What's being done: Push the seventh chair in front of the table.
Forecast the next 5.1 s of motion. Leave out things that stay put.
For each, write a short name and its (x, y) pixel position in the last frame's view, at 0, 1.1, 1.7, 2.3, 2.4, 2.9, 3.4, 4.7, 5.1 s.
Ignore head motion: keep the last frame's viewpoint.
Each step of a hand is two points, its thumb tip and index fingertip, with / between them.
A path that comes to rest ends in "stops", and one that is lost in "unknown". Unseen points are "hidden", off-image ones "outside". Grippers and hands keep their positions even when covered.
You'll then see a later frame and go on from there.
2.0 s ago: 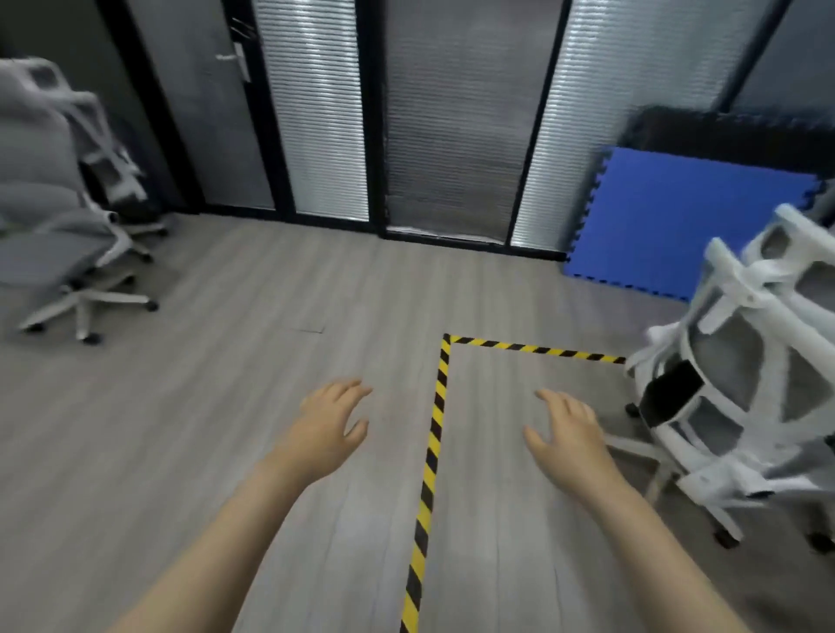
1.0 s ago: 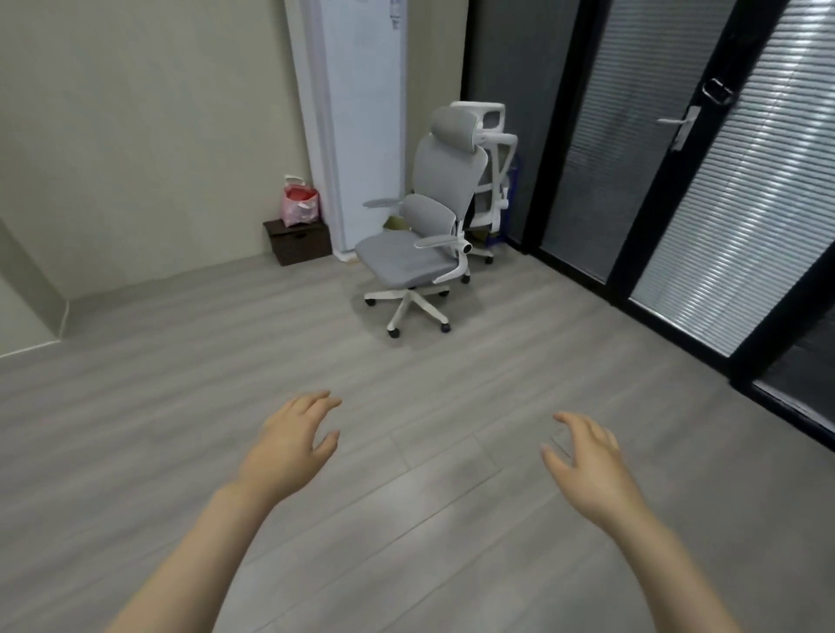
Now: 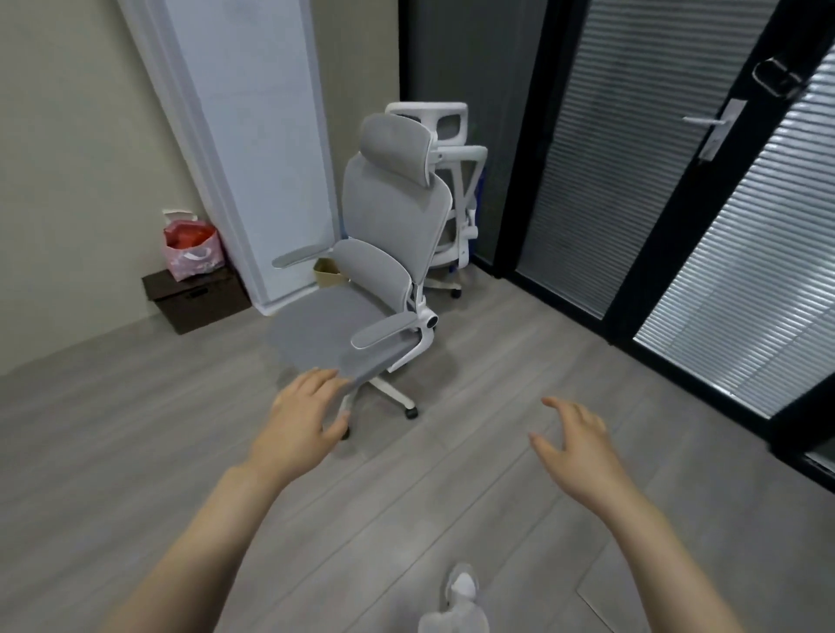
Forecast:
grey office chair with white frame and padded headrest: (374, 281) (374, 281) (381, 284) (364, 314) (356, 322) (315, 408) (278, 550) outside hidden
left hand: (346, 412)/(344, 389) (427, 139)/(414, 135) (428, 132)/(413, 121) (401, 147)/(380, 139) (397, 150)/(375, 143) (345, 206)/(321, 205) (258, 323)/(222, 338) unknown
right hand: (533, 434)/(545, 400) (469, 148)/(469, 138) (383, 116)/(373, 117) (345, 129)/(327, 128) (338, 137)/(321, 134) (288, 192)/(266, 193) (204, 304)/(201, 330) unknown

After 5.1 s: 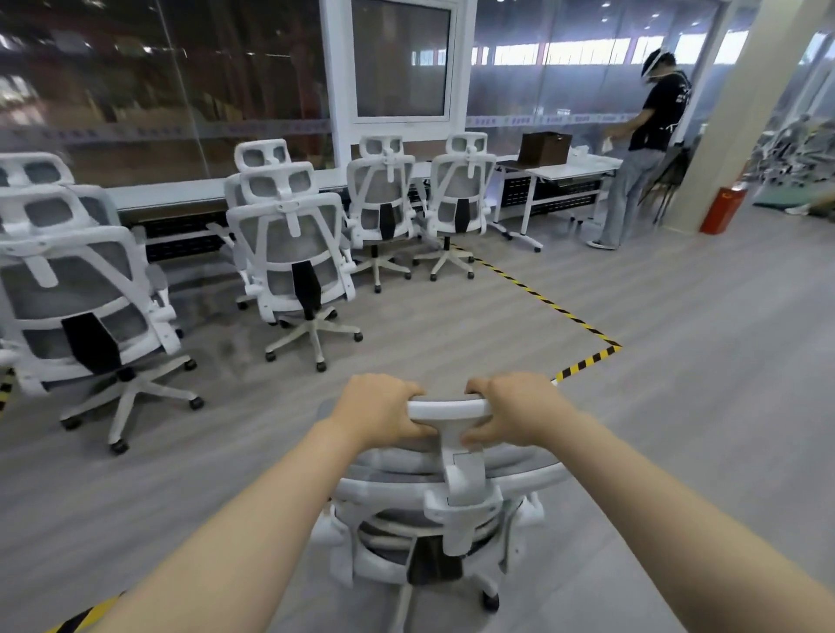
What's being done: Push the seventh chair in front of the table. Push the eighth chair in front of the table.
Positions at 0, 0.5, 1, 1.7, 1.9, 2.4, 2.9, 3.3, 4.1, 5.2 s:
grey office chair with white frame and padded headrest: (437, 516) (446, 360) (450, 286) (461, 232) (459, 224) (447, 204) (449, 195) (456, 178) hidden hidden
left hand: (439, 426)/(419, 405) (440, 287)/(430, 280) (446, 226)/(437, 223) (454, 192)/(443, 187) (451, 184)/(441, 180) (445, 171)/(435, 168) (436, 169)/(429, 160) (429, 174)/(419, 170) (453, 243)/(438, 262) (415, 574)/outside
right hand: (464, 434)/(475, 402) (455, 287)/(469, 275) (455, 228)/(464, 221) (462, 188)/(465, 183) (459, 181)/(461, 176) (452, 165)/(451, 165) (449, 162)/(447, 158) (434, 167)/(425, 161) (411, 225)/(397, 228) (215, 521)/(160, 565)

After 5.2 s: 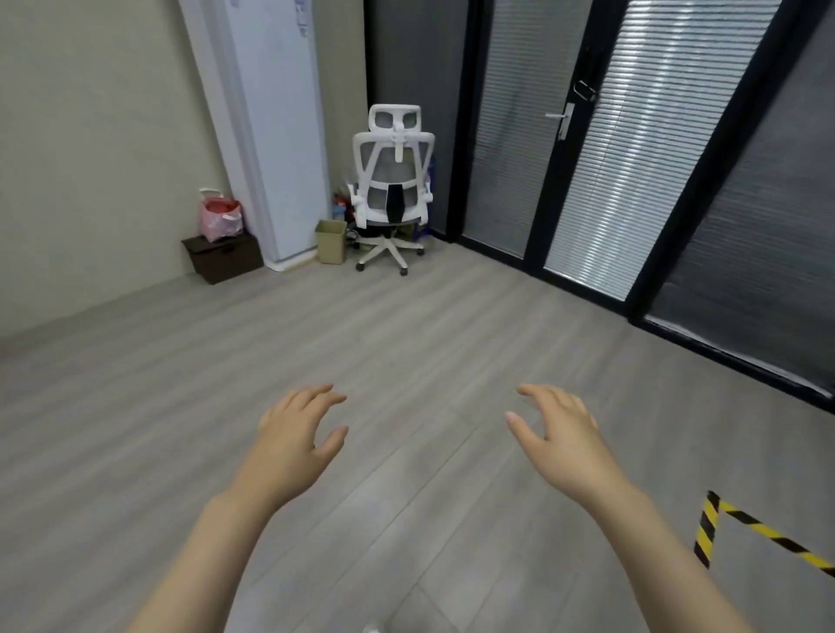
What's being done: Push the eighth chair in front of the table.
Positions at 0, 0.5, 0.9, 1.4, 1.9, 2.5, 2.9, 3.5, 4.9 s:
grey office chair with white frame and open headrest: (393, 187) (393, 187) (393, 187) (393, 187) (393, 187) (393, 187) (393, 186) (392, 192) (406, 222)
left hand: (344, 427)/(343, 399) (388, 244)/(386, 243) (416, 197)/(413, 194) (411, 161)/(409, 157) (413, 143)/(411, 140) (405, 118)/(399, 118) (395, 110)/(391, 101) (393, 115)/(389, 112) (414, 133)/(407, 135)
right hand: (511, 412)/(519, 386) (481, 246)/(488, 237) (490, 190)/(492, 187) (461, 162)/(465, 162) (458, 141)/(461, 142) (437, 115)/(437, 114) (410, 106)/(408, 100) (402, 112)/(402, 113) (421, 131)/(418, 129)

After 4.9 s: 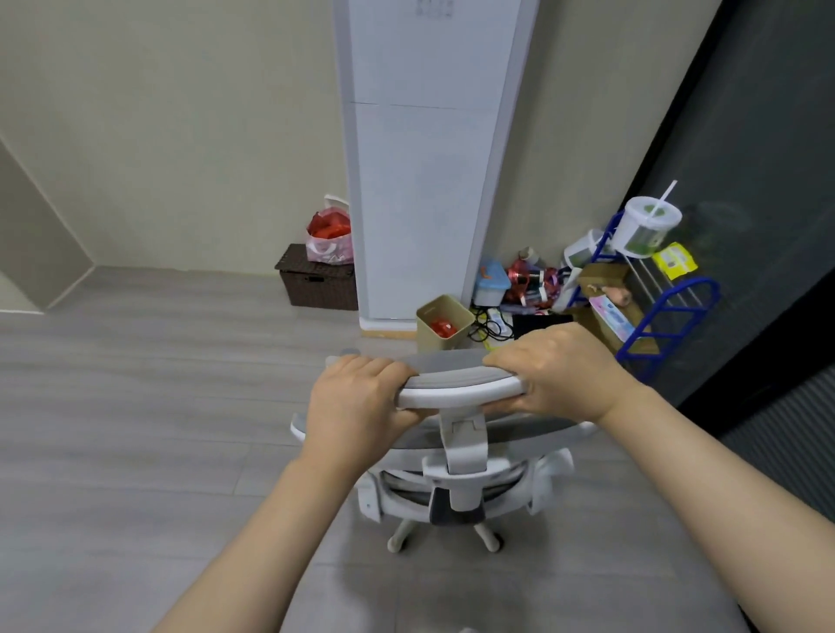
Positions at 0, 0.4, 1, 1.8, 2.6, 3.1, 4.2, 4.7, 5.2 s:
grey office chair with white frame and open headrest: (457, 463) (345, 524) (97, 613) outside outside hidden hidden hidden hidden
left hand: (429, 402)/(407, 389) (180, 527)/(160, 502) outside unknown
right hand: (484, 396)/(495, 369) (239, 518)/(287, 467) outside outside unknown

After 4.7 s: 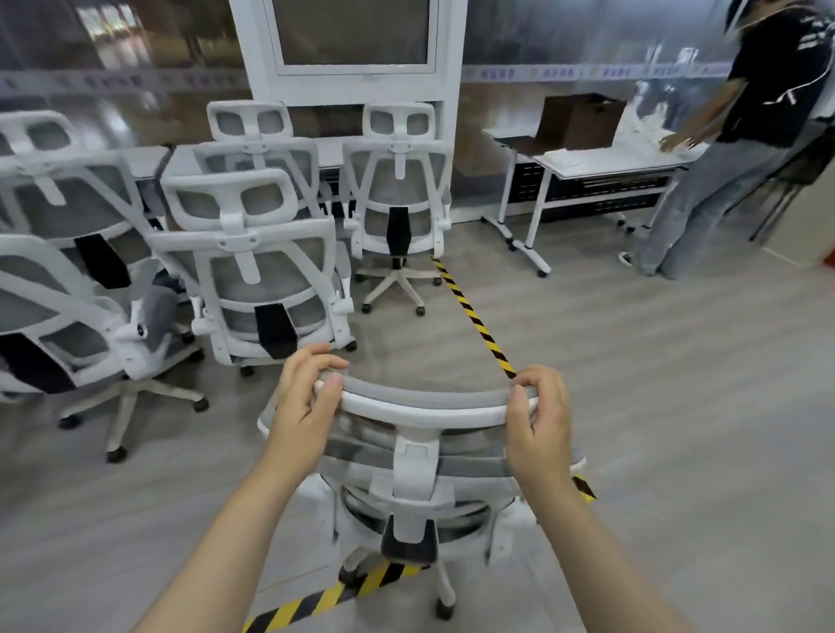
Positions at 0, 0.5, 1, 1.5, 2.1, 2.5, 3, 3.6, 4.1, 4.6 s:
grey office chair with white frame and open headrest: (415, 496) (469, 301) (492, 225) (503, 189) (491, 169) (499, 167) (482, 169) stops
left hand: (337, 375)/(351, 368) (424, 250)/(416, 235) (437, 189)/(443, 193) (456, 166)/(459, 170) (446, 153)/(447, 159) (450, 154)/(451, 161) (420, 168)/(428, 163) (421, 161)/(429, 155) (431, 150)/(435, 156) (427, 153)/(430, 158)
right hand: (518, 387)/(511, 387) (543, 246)/(534, 248) (541, 186)/(532, 193) (536, 156)/(529, 160) (523, 147)/(517, 153) (521, 145)/(516, 148) (499, 139)/(495, 145) (502, 144)/(497, 149) stops

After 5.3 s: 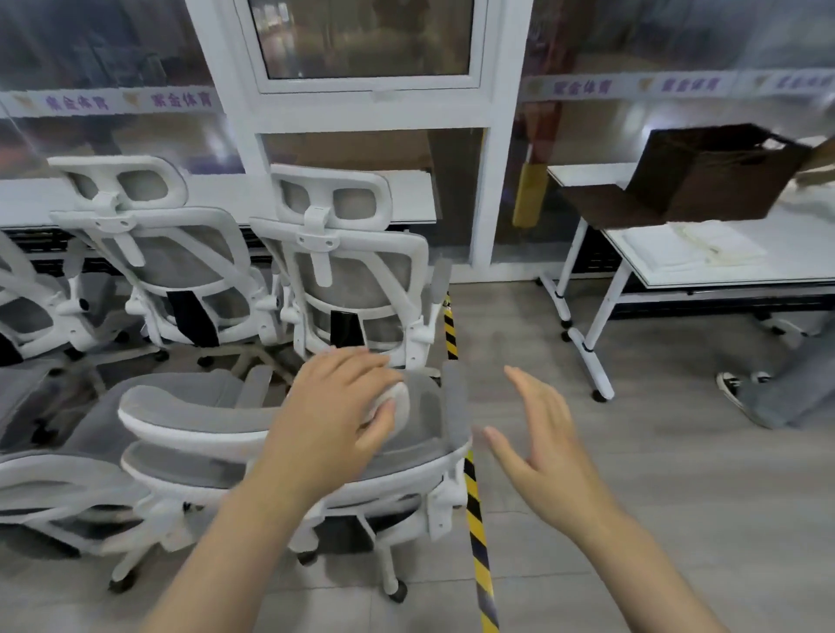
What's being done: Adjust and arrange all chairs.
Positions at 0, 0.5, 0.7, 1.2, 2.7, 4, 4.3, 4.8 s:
grey office chair with white frame and open headrest: (350, 294) (350, 294) (350, 294) (350, 294) (372, 263) (394, 229) (396, 222) (409, 207)
left hand: (388, 402)/(397, 380) (565, 388)/(560, 376) (577, 341)/(576, 332) (564, 246)/(559, 246) (360, 226)/(329, 215) (360, 211)/(341, 214) (359, 211)/(339, 215) (385, 227)/(357, 219)
right hand: (487, 425)/(504, 364) (646, 425)/(663, 385) (653, 370)/(666, 344) (620, 266)/(627, 250) (405, 246)/(380, 237) (433, 236)/(401, 227) (433, 237)/(402, 230) (439, 226)/(410, 218)

